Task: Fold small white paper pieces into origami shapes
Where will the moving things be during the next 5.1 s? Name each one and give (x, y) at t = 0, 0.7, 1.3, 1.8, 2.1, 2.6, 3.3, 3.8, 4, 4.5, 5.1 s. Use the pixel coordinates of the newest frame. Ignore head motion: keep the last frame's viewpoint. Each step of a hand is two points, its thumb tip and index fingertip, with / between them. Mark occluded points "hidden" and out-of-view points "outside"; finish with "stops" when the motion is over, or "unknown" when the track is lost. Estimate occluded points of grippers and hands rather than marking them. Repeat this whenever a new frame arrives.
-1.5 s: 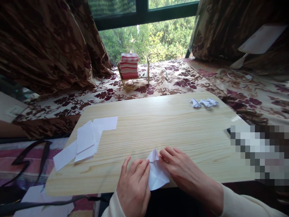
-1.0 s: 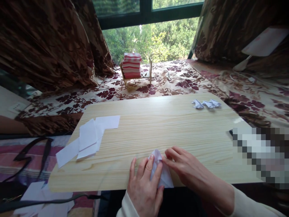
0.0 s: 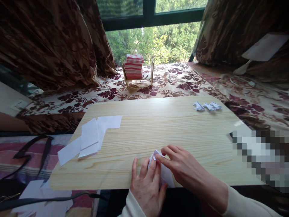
left hand: (168, 182)/(162, 162) (166, 182)/(160, 164) (169, 182)/(162, 164) (169, 181)/(162, 161) (168, 180)/(162, 161) (169, 182)/(163, 163) (168, 182)/(163, 163) (163, 187)/(161, 169) stops
right hand: (165, 165)/(155, 158) (162, 166)/(154, 159) (172, 163)/(158, 156) (169, 164)/(160, 161) (167, 167)/(158, 159) (166, 166)/(159, 161) (164, 165)/(157, 161) (163, 169)/(157, 162) (162, 168)/(157, 162) (161, 165)/(157, 162) (174, 162)/(161, 159)

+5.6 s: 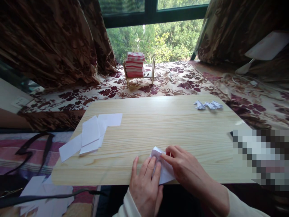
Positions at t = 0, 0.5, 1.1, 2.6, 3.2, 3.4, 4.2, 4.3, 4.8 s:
white origami paper: (162, 166) (163, 166) (162, 166) (159, 166) (163, 166) (162, 168) (159, 147) (159, 147) (160, 157)
left hand: (159, 183)/(162, 164) (169, 182)/(163, 159) (167, 181)/(163, 159) (157, 163)/(157, 152) (161, 164)/(157, 153) (156, 164)/(156, 155) (162, 175)/(160, 159) (164, 180)/(163, 162) (166, 188)/(168, 168)
right hand: (169, 162)/(160, 160) (173, 159)/(160, 161) (163, 153)/(162, 157) (163, 160)/(157, 152) (176, 157)/(165, 152) (169, 160)/(160, 153) (176, 151)/(172, 149) (174, 149)/(171, 150) (167, 154)/(169, 162)

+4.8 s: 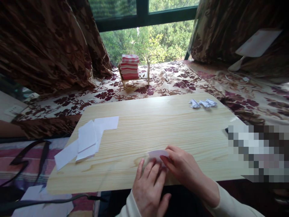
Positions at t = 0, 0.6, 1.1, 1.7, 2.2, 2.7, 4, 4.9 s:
white origami paper: (158, 158) (159, 158) (160, 159) (161, 162) (161, 166) (163, 169) stops
left hand: (165, 189)/(165, 169) (149, 153)/(151, 153) (154, 153)/(153, 158) (154, 168)/(155, 159) (156, 167)/(157, 160) (156, 168)/(159, 161) (162, 188)/(165, 173) (166, 185)/(164, 169)
right hand: (164, 155)/(166, 163) (166, 156)/(171, 163) (165, 154)/(169, 162) (164, 155)/(167, 162) (165, 163)/(164, 167) (168, 164)/(166, 166) (171, 164)/(164, 166) (178, 175)/(166, 166)

